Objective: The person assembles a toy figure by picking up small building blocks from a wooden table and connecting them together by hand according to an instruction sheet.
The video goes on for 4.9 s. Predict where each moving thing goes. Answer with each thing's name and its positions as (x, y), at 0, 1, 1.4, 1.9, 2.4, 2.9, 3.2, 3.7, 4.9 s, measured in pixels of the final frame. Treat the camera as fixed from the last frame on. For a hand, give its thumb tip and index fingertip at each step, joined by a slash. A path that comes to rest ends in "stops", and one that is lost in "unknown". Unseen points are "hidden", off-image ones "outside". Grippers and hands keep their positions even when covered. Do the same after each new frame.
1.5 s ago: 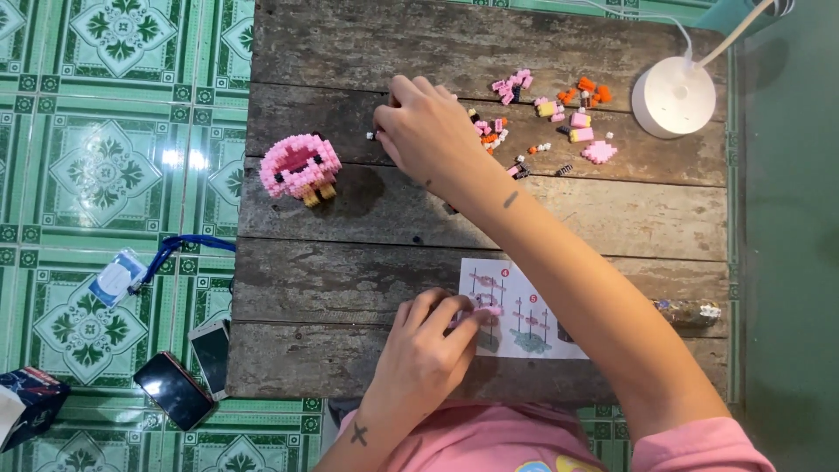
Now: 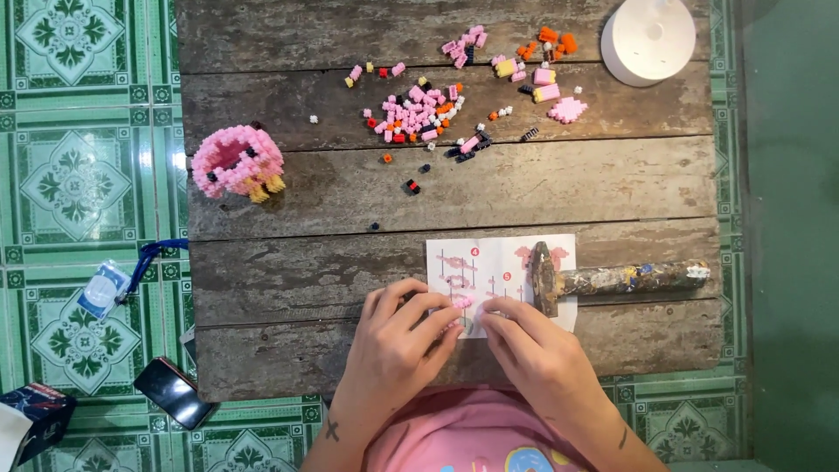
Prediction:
right hand: (492, 328)/(486, 321) (483, 321)/(487, 321) (475, 318)/(480, 316) (477, 313)/(480, 316) (475, 312)/(477, 314) (485, 288)/(477, 261) (448, 132)/(450, 122) (439, 89)/(442, 84) (500, 341)/(486, 323)

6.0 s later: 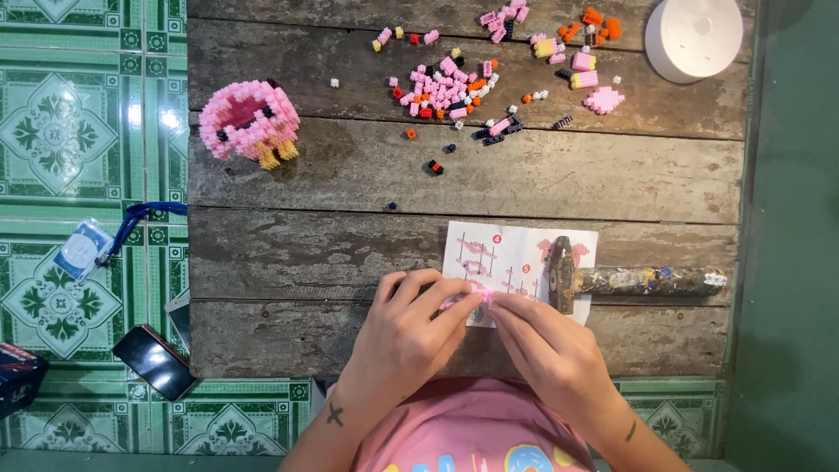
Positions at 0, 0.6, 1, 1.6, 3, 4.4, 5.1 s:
left hand: (460, 307)/(475, 300) (461, 311)/(478, 297) (471, 318)/(492, 304) (465, 314)/(488, 306) (465, 304)/(471, 297) stops
right hand: (501, 321)/(497, 307) (502, 319)/(495, 303) (488, 262)/(498, 258) (423, 64)/(431, 69) (497, 305)/(504, 315) (524, 320)/(514, 307) (504, 317)/(484, 299)

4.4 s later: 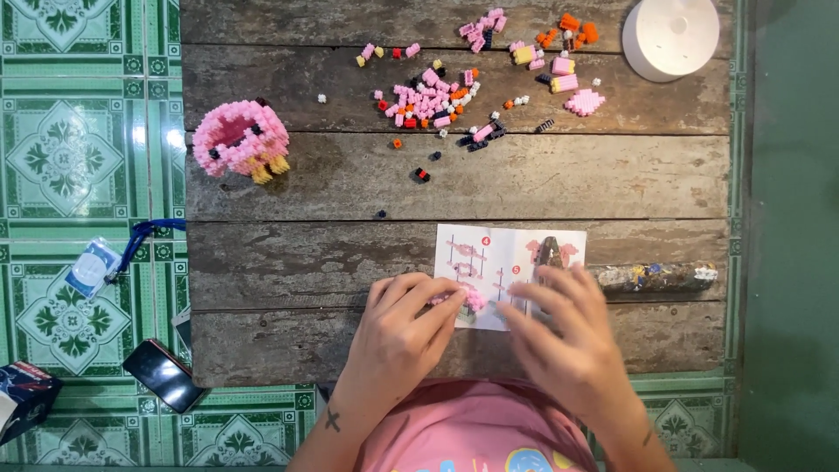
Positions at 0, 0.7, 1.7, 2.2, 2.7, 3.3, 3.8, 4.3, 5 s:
left hand: (454, 307)/(460, 301) (454, 309)/(463, 300) (461, 312)/(466, 302) (414, 226)/(426, 212) (407, 103)/(404, 89) (382, 101)/(380, 109) (384, 97)/(383, 89) (431, 142)/(427, 137) (477, 188)/(482, 183)
right hand: (514, 322)/(503, 309) (495, 319)/(473, 302) (579, 282)/(549, 264) (509, 177)/(497, 168) (432, 80)/(433, 65) (419, 38)/(423, 48) (444, 91)/(443, 93) (489, 156)/(491, 144) (511, 198)/(504, 185)

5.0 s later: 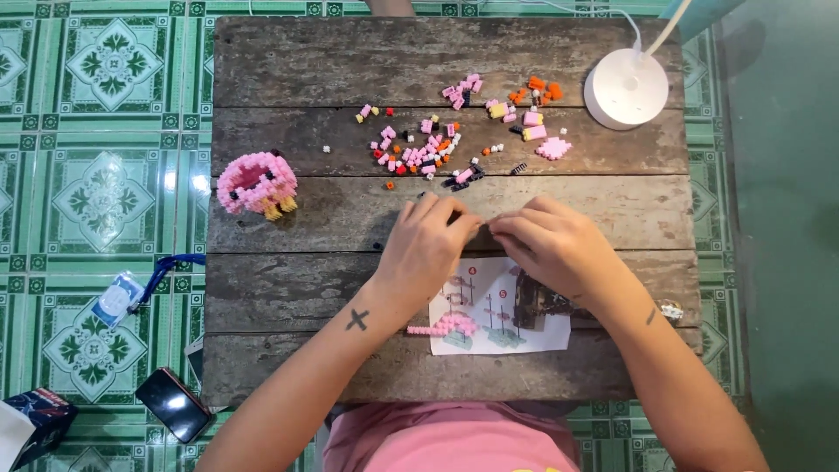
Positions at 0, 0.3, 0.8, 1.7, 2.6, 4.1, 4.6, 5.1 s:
pink block strip: hidden hidden (482, 227) (476, 229) (477, 227) (487, 222) (487, 221) (478, 299)
left hand: (469, 229)/(474, 224) (474, 226)/(471, 222) (472, 227)/(469, 229) (418, 233)/(426, 213) (421, 208)/(427, 203) (470, 228)/(473, 228) (470, 227)/(475, 225) (461, 223)/(472, 222)
right hand: (498, 237)/(492, 226) (499, 233)/(498, 225) (492, 235)/(493, 230) (487, 237)/(491, 235) (516, 241)/(512, 219) (501, 225)/(504, 222) (503, 232)/(506, 229) (493, 305)/(489, 300)

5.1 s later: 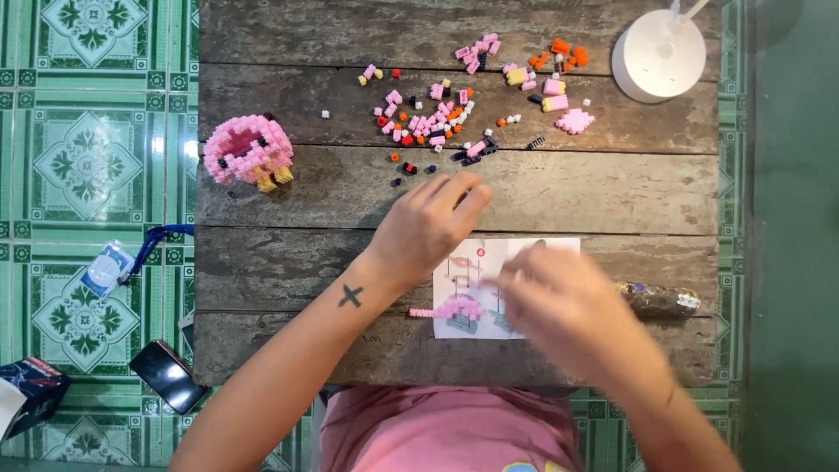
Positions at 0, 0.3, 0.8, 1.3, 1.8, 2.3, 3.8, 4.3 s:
pink block sub-assembly: (455, 308) (455, 308) (472, 310) (471, 311) (472, 310) (472, 310) (468, 314) (460, 315)
pink block strip: (485, 282) (491, 319) (489, 325) (483, 321) hidden hidden (501, 324) (495, 325)
left hand: (468, 199)/(480, 198) (466, 293)/(470, 286) (466, 321)/(469, 316) (466, 322)/(468, 317) (465, 322)/(469, 317) (466, 321)/(470, 317) (450, 322)/(444, 310) (444, 320)/(441, 311)
right hand: (500, 288)/(497, 284) (513, 329)/(501, 320) (503, 335)/(495, 331) (497, 331)/(490, 328) (499, 327)/(489, 324) (495, 326)/(487, 322) (455, 87)/(451, 81) (439, 111)/(447, 106)

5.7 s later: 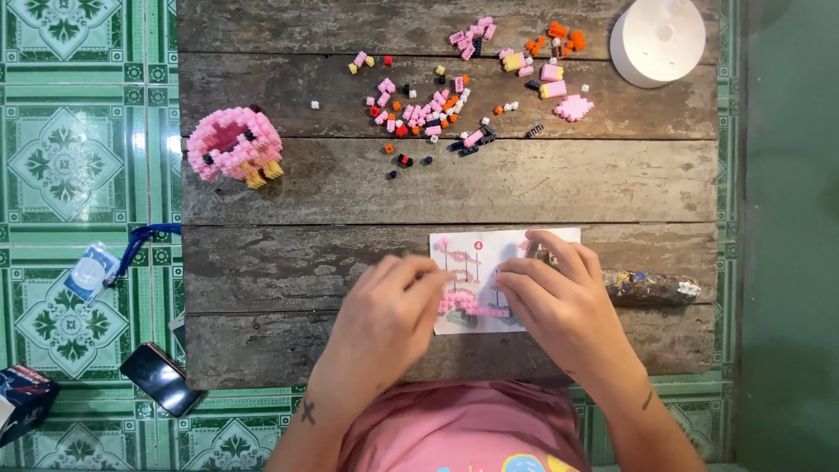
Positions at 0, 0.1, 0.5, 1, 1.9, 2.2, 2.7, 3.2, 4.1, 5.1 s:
pink block sub-assembly: (464, 304) (464, 304) (447, 278) (456, 289) (462, 291) (463, 293) (456, 303) (461, 300) stops
pink block strip: (496, 312) (496, 312) (465, 255) (461, 255) (471, 267) (475, 271) (487, 302) (488, 306) (490, 308) (483, 304)
small pink block: (440, 245) (440, 245) (440, 245) (440, 245) (440, 245) (440, 245) (440, 245) (440, 245) (443, 248) (451, 275)
left hand: (439, 292)/(450, 278) (444, 322)/(449, 291) (446, 313)/(437, 268) (462, 316)/(452, 293) (464, 315)/(462, 298) (464, 315)/(461, 300) (430, 318)/(441, 288) (436, 308)/(428, 302) (429, 323)/(442, 316) (431, 318)/(435, 313)
right hand: (501, 284)/(501, 286) (500, 279)/(501, 280) (484, 326)/(485, 321) (470, 315)/(469, 303) (474, 314)/(475, 304) (471, 314)/(476, 305) (522, 271)/(515, 269) (514, 271)/(508, 264) (440, 241)/(427, 225) (461, 276)/(453, 270)

